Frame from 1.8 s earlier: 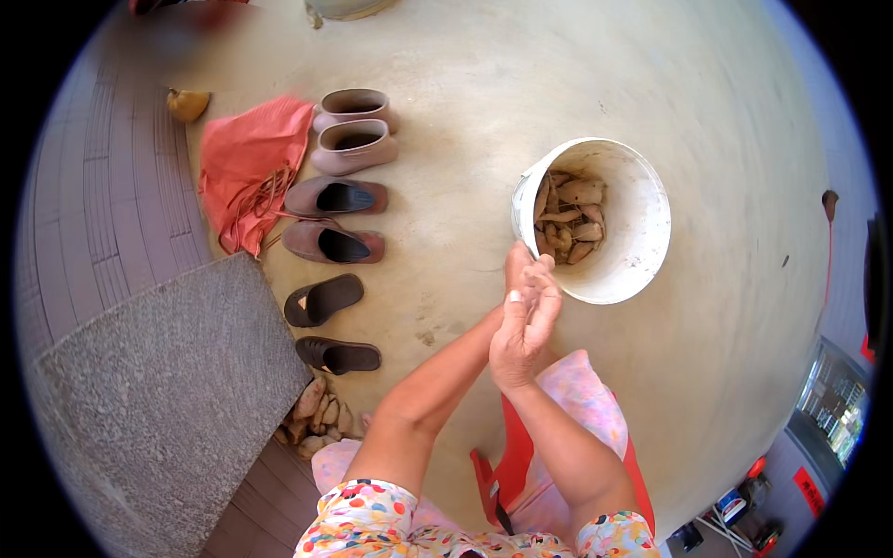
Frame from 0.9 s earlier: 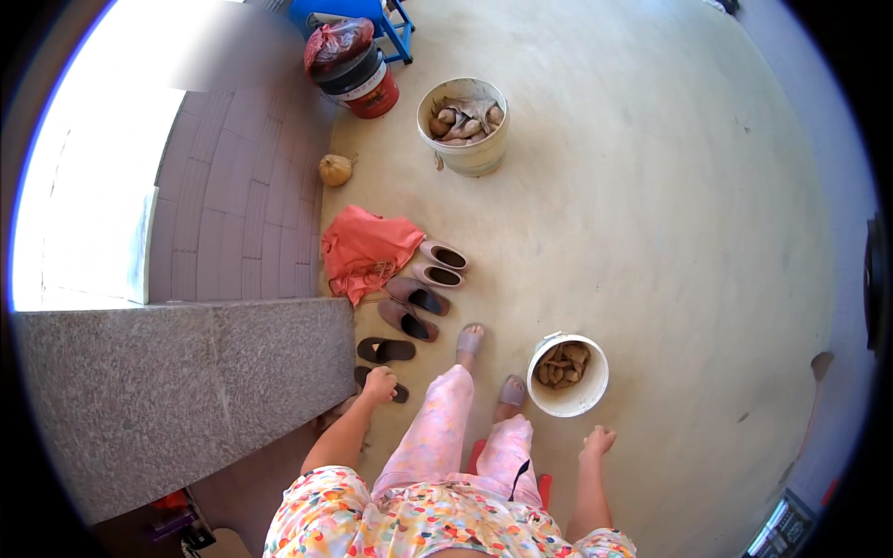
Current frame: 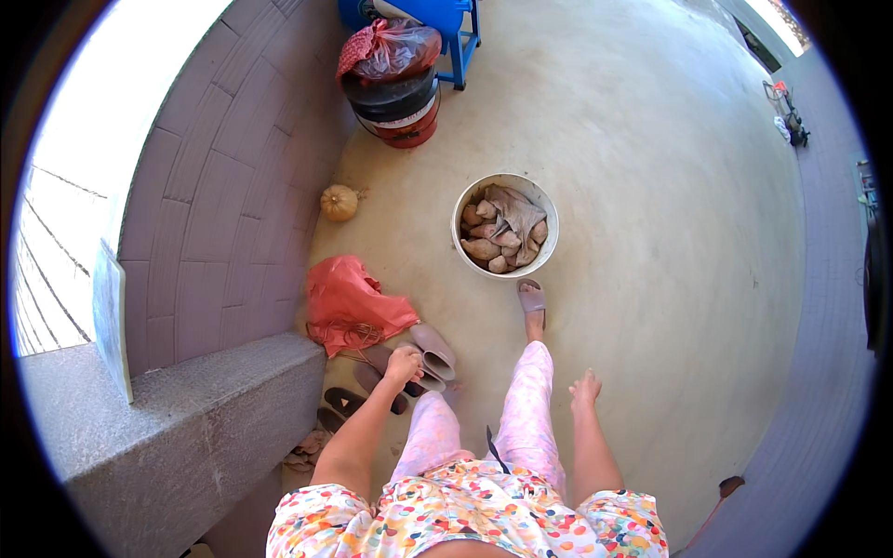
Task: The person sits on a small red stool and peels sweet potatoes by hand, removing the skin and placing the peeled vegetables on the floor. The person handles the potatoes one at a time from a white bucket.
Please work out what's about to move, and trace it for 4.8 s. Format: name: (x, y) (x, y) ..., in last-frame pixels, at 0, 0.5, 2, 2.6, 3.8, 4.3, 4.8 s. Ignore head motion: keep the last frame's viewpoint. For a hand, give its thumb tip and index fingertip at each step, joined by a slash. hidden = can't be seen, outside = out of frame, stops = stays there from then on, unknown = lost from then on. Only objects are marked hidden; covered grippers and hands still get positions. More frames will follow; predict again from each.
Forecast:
large cream bucket with strap handle: (504, 226) (504, 226) (506, 244) (501, 417) (396, 479) stops
gray-brown rag: (518, 216) (513, 222) (512, 475) (538, 505) (513, 469) (499, 471) (499, 471)
left hand: (418, 356)/(422, 355) (502, 237)/(492, 239) (527, 491)/(525, 495) (552, 522)/(552, 521) (526, 490)/(535, 489) (530, 489)/(534, 482) (520, 516)/(523, 510)
right hand: (588, 369)/(588, 373) (573, 225)/(565, 242) (524, 244)/(528, 240) (486, 418)/(492, 416) (375, 482)/(375, 481) (374, 430)/(377, 430) (349, 453)/(354, 453)

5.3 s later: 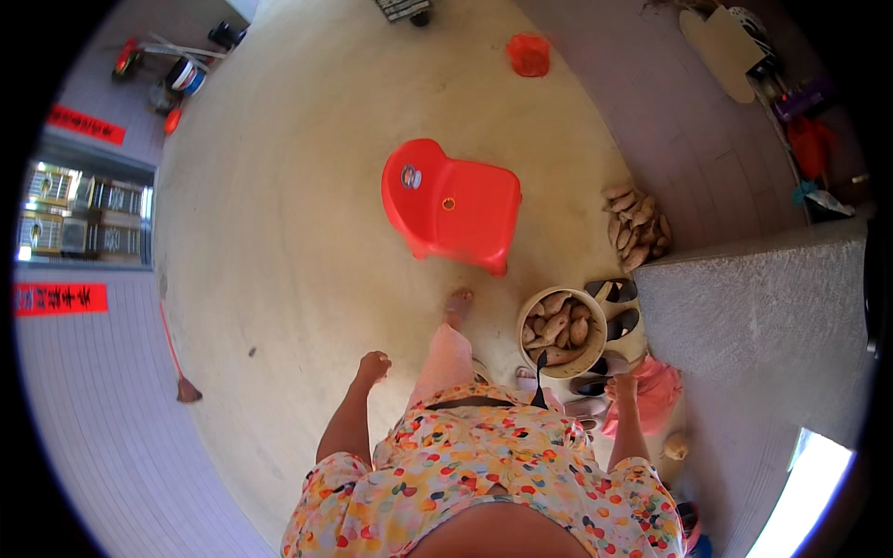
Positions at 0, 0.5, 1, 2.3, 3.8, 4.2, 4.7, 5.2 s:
large tan pointed sweet potato: hidden hidden hidden hidden (583, 332) (583, 332) (570, 333) (566, 337)
left hand: (387, 363)/(386, 361) (358, 275)/(359, 279) (413, 244)/(412, 247) (638, 184)/(634, 179) (592, 333)/(581, 330) (598, 327)/(577, 331) (583, 327)/(570, 324) (561, 331)/(568, 329)
right hand: (615, 369)/(615, 379) (563, 388)/(560, 394) (564, 379)/(561, 380) (533, 346)/(526, 348) (566, 362)/(565, 362) (573, 368)/(574, 354) (576, 353)/(565, 352) (564, 357)/(557, 351)

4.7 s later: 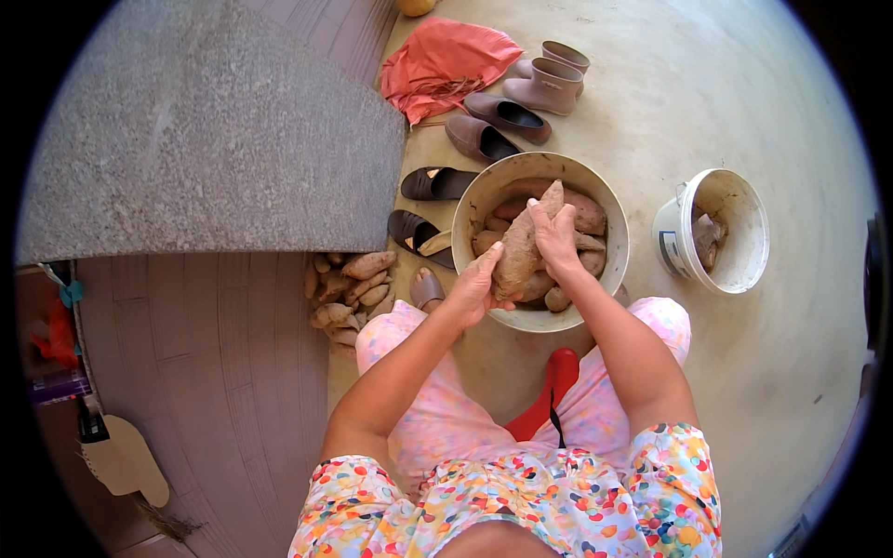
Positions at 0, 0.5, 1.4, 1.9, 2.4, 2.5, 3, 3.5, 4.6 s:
large tan pointed sweet potato: (526, 241) (536, 237) (532, 233) (542, 241) (538, 237) (532, 238) (543, 245) (555, 242) (557, 235)
left hand: (500, 243)/(519, 257) (544, 260)/(526, 248) (548, 248)/(536, 247) (546, 251)/(527, 251) (514, 235)/(526, 252) (512, 237)/(525, 253) (519, 235)/(543, 265) (532, 250)/(533, 261) (549, 261)/(529, 244)
right hand: (532, 200)/(548, 209) (557, 203)/(560, 217) (538, 184)/(548, 197) (566, 197)/(552, 209) (568, 197)/(553, 200) (569, 195)/(553, 201) (554, 197)/(541, 207) (569, 196)/(561, 206) (567, 194)/(564, 204)

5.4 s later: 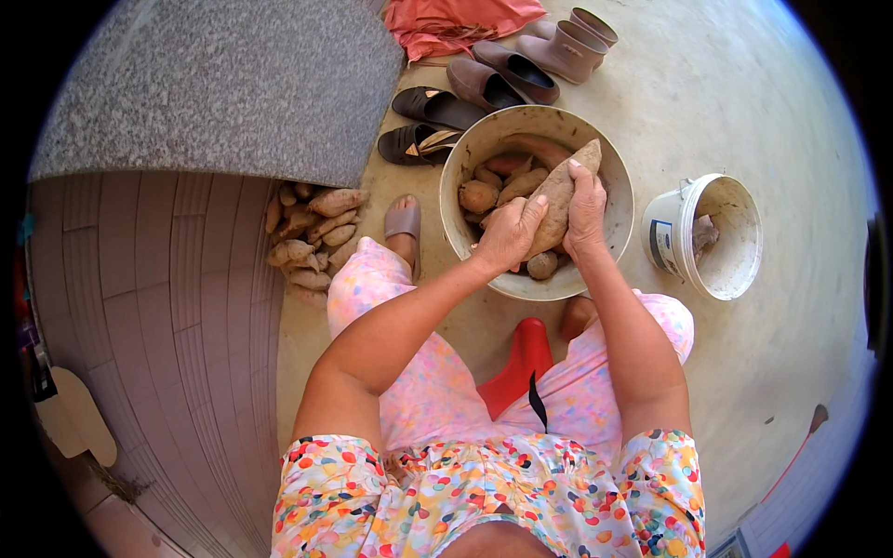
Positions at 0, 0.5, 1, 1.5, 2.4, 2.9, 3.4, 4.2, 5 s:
large tan pointed sweet potato: (560, 198) (555, 205) (550, 206) (550, 191) (546, 197) (525, 182) (523, 190) (543, 187) (536, 193)
left hand: (537, 195)/(536, 224) (526, 180)/(529, 207) (530, 189)/(531, 202) (552, 213)/(532, 195) (529, 188)/(542, 214) (509, 183)/(519, 206) (502, 179)/(527, 201) (526, 192)/(524, 211) (510, 175)/(528, 188)
right hand: (577, 162)/(568, 163) (581, 162)/(564, 162) (570, 165)/(549, 170) (582, 162)/(557, 169) (578, 160)/(555, 164) (524, 194)/(528, 203) (556, 189)/(543, 203) (554, 175)/(544, 178) (557, 183)/(543, 190)

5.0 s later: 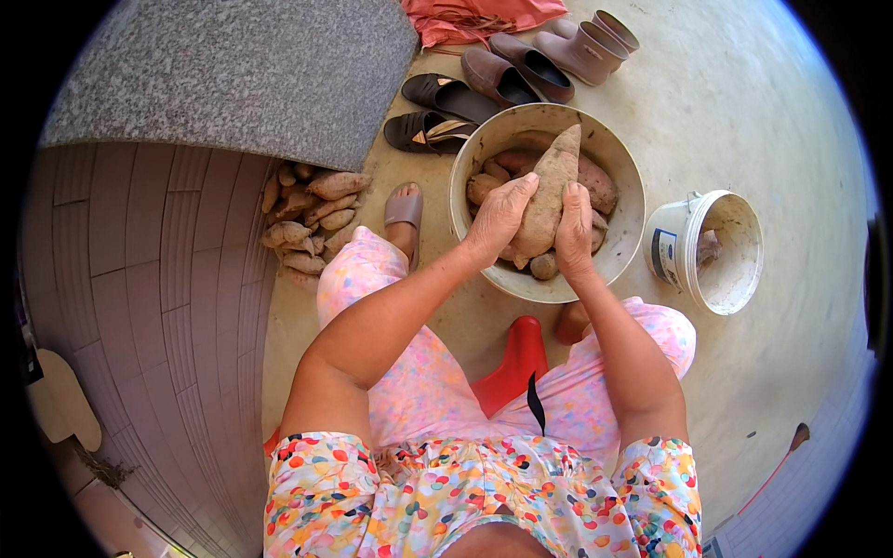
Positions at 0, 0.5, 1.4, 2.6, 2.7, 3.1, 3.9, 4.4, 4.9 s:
large tan pointed sweet potato: (547, 193) (552, 194) (546, 217) (533, 203) (517, 169) (321, 223) (287, 234) stops
left hand: (527, 173)/(543, 188) (544, 185)/(537, 179) (537, 187)/(553, 205) (537, 185)/(544, 190) (497, 146)/(520, 157) (290, 216)/(322, 223) (331, 306)/(332, 313) (314, 302)/(314, 297) (353, 167)/(359, 155)
right hand: (574, 186)/(557, 191) (575, 187)/(565, 197) (580, 172)/(563, 174) (590, 173)/(592, 178) (589, 173)/(592, 175) (583, 171)/(588, 171) (583, 172)/(589, 168) (554, 174)/(564, 166) (581, 151)/(583, 148)

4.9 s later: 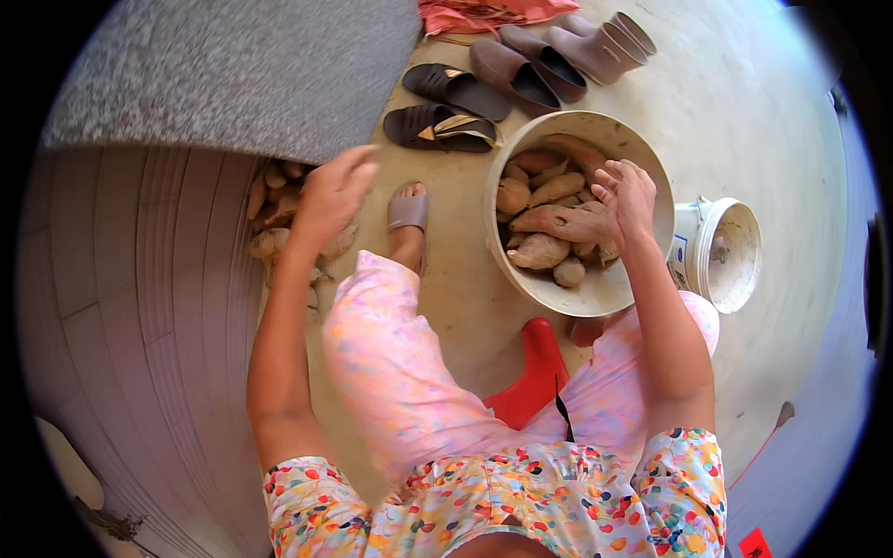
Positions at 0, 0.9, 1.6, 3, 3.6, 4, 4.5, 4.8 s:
long reddish sweet potato with a dark hole: (561, 223) (578, 220) (594, 230) (588, 223) (584, 213) (582, 213) (591, 233) (591, 231)
left hand: (373, 172)/(376, 157) (590, 226)/(578, 226) (599, 259)/(574, 234) (586, 243)/(585, 249) (564, 198)/(580, 233) (560, 203)/(577, 235) (567, 215)/(597, 257) (605, 241)/(588, 240)
right hand: (618, 162)/(615, 157) (652, 181)/(645, 178) (630, 181)/(611, 184) (625, 180)/(599, 177) (611, 193)/(597, 176) (598, 205)/(587, 190) (625, 180)/(611, 180) (636, 179)/(609, 183)

